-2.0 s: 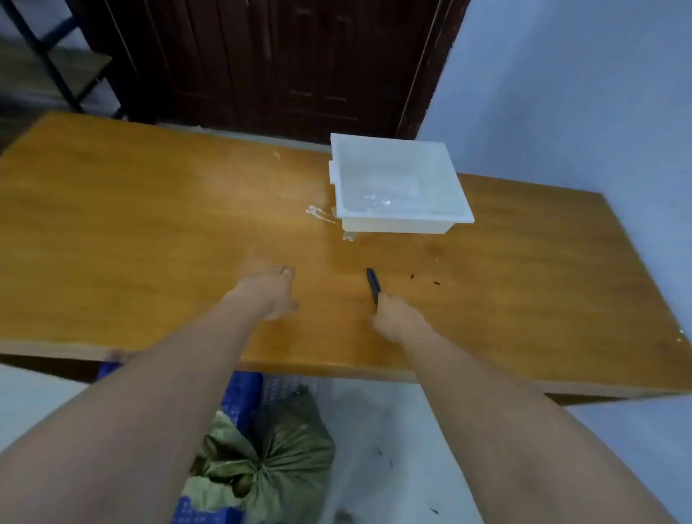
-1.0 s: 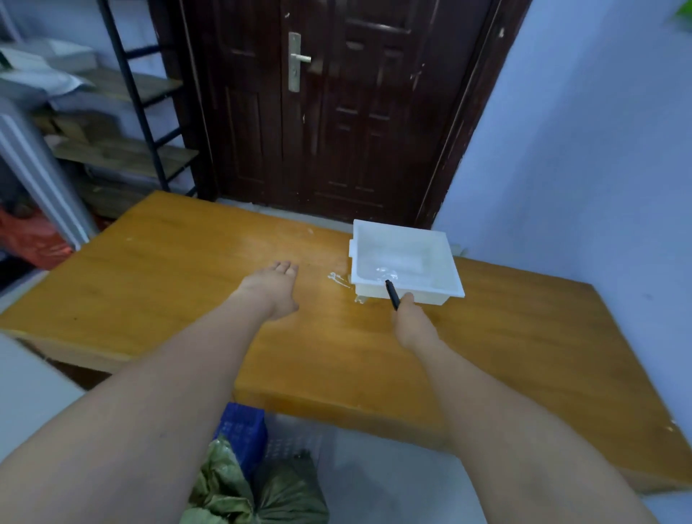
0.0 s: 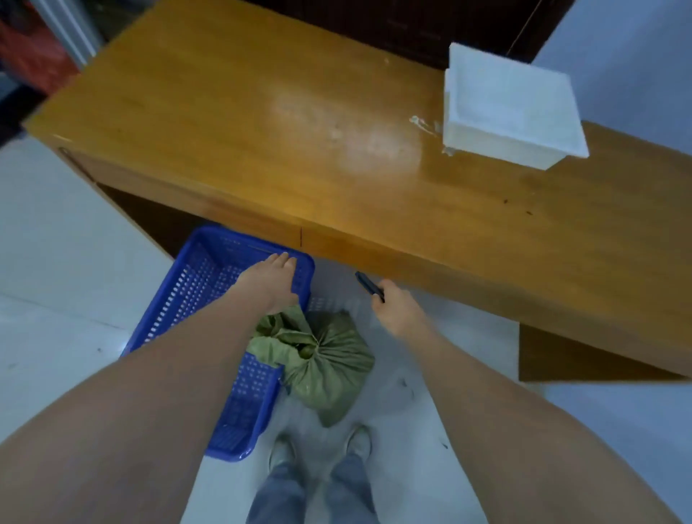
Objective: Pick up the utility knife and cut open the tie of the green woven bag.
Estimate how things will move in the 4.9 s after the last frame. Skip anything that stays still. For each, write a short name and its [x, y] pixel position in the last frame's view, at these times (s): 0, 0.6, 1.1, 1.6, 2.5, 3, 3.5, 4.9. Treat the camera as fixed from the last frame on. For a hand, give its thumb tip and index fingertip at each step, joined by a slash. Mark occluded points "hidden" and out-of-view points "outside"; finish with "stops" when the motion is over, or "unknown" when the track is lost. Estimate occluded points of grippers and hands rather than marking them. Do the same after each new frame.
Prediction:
black utility knife: [371, 286] [348, 341] [351, 354] [343, 355] [338, 353] [334, 348] [323, 329] [320, 351]
left hand: [297, 289]/[292, 250] [316, 345]/[307, 315] [292, 359]/[305, 321] [298, 364]/[298, 349] [315, 345]/[303, 348] [317, 359]/[312, 354] [324, 355]/[316, 359] [311, 358]/[315, 355]
right hand: [374, 294]/[375, 293] [351, 348]/[351, 348] [353, 361]/[350, 362] [347, 366]/[342, 365] [341, 361]/[342, 369] [340, 358]/[337, 362] [324, 334]/[327, 342] [326, 351]/[311, 349]

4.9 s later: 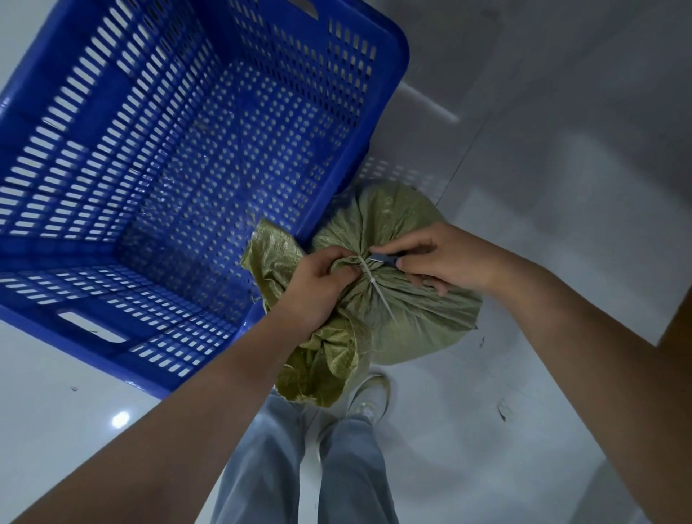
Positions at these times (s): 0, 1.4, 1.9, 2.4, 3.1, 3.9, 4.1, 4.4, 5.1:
black utility knife: [386, 259] [388, 271] [390, 271] [414, 289] [411, 283] [398, 263] [384, 236] [359, 188] [393, 247]
green woven bag: [373, 286] [383, 283] [374, 282] [370, 279] [382, 275] [389, 269] [381, 273] [383, 285] [362, 292]
left hand: [358, 265]/[367, 261] [349, 270]/[352, 258] [347, 267]/[356, 253] [370, 275]/[362, 253] [375, 271]/[372, 256] [373, 262]/[373, 250] [369, 278]/[372, 266] [385, 268]/[373, 256] [354, 284]/[327, 254]
right hand: [396, 261]/[364, 246] [380, 266]/[357, 245] [376, 262]/[354, 243] [381, 263]/[357, 243] [369, 265]/[359, 249] [372, 256]/[364, 238] [357, 236]/[349, 208] [350, 192]/[346, 171] [372, 252]/[374, 248]

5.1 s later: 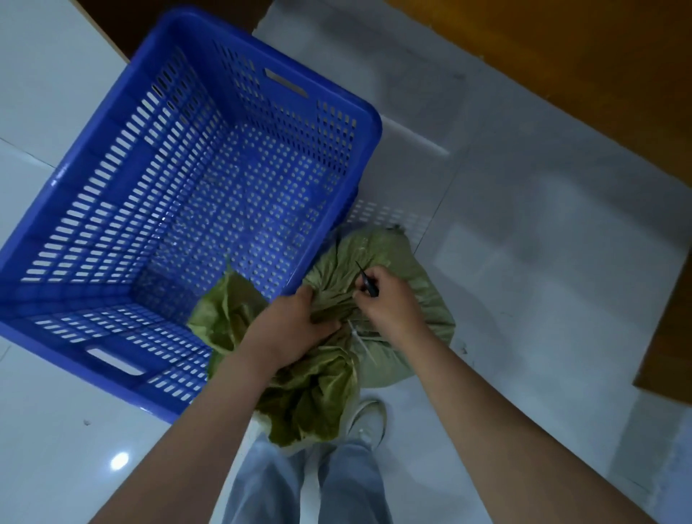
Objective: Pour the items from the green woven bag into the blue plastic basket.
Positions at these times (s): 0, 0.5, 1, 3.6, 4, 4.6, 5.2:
black utility knife: [370, 285] [377, 288] [383, 348] hidden hidden hidden hidden
green woven bag: [346, 324] [350, 361] [348, 369] hidden hidden hidden hidden
left hand: [338, 317]/[316, 292] [345, 330]/[326, 339] [337, 370]/[323, 346] unknown
right hand: [352, 290]/[355, 287] [369, 297]/[361, 276] [376, 337]/[366, 316] unknown

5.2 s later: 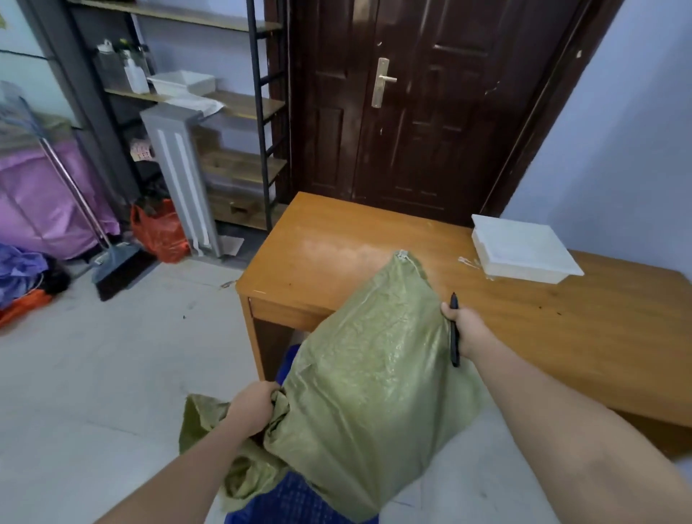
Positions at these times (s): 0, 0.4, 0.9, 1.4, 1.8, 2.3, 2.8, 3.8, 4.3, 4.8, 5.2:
black utility knife: [454, 333] [423, 325] [395, 335] [369, 352] [354, 344] [358, 344] [369, 386] [411, 287] [425, 262] [419, 278] [414, 291]
green woven bag: [368, 389] [360, 378] [356, 380] [337, 384] [337, 382] [347, 393] [341, 404] [346, 348] [356, 313] [351, 356] [345, 343]
left hand: [263, 400]/[283, 399] [289, 417]/[297, 414] [316, 439]/[309, 407] [328, 409]/[300, 387] [323, 367]/[292, 344] [334, 350]/[328, 353] [328, 347]/[328, 348] [360, 260]/[348, 272] [332, 214]/[325, 218] [325, 303]/[311, 308] [320, 305]/[314, 288]
right hand: [436, 308]/[434, 316] [407, 302]/[403, 303] [383, 318]/[383, 319] [355, 340]/[356, 343] [342, 347]/[343, 349] [347, 348]/[348, 351] [366, 387]/[359, 377] [394, 283]/[400, 272] [417, 263]/[415, 259] [401, 320]/[399, 327] [411, 298]/[401, 293]

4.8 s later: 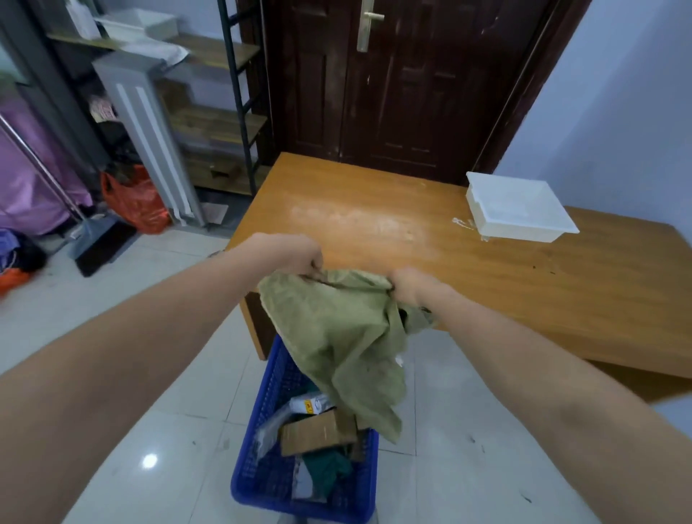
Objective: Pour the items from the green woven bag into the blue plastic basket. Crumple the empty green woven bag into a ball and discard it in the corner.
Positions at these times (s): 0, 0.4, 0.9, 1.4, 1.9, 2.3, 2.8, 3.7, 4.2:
black utility knife: [414, 245] [409, 259] [398, 279] [378, 269] [457, 201] [507, 167] [666, 60] hidden hidden
green woven bag: [346, 330] [339, 317] [330, 332] [315, 349] [386, 299] [431, 258] [432, 286] outside hidden
left hand: [316, 276]/[301, 282] [311, 279]/[303, 261] [285, 278]/[304, 285] [353, 222]/[361, 234] [446, 285]/[381, 190] [452, 292]/[359, 183] [364, 226]/[362, 211] outside unknown
right hand: [396, 290]/[394, 297] [407, 266]/[396, 261] [414, 288]/[400, 288] [355, 249]/[355, 246] [419, 150]/[422, 153] [466, 61]/[481, 81] outside outside unknown

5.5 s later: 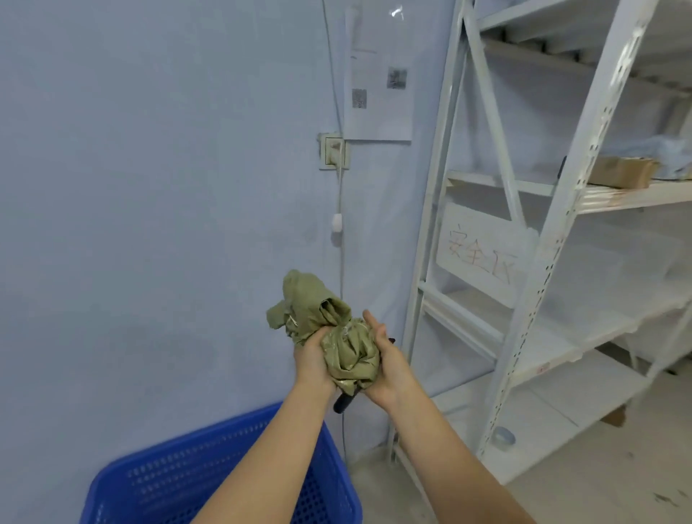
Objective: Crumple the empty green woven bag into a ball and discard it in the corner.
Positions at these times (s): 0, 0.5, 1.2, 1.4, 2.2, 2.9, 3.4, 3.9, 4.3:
black utility knife: [348, 397] [455, 346] [414, 326] [420, 373] [410, 443] [403, 486] [403, 487] [398, 472] [409, 498]
green woven bag: [330, 330] [418, 312] [396, 331] [396, 357] [404, 452] [385, 469] stops
left hand: [343, 329]/[342, 323] [433, 323]/[433, 309] [397, 325]/[388, 323] [392, 347]/[389, 345] [403, 445]/[394, 444] [400, 479]/[375, 464] [393, 481]/[377, 469] [391, 479]/[373, 465] [390, 475]/[369, 457]
right hand: [377, 326]/[358, 314] [425, 312]/[423, 301] [397, 334]/[393, 320] [391, 341]/[391, 349] [403, 443]/[402, 442] [389, 456]/[384, 467] [391, 460]/[389, 467] [391, 463]/[391, 467] [398, 480]/[399, 480]

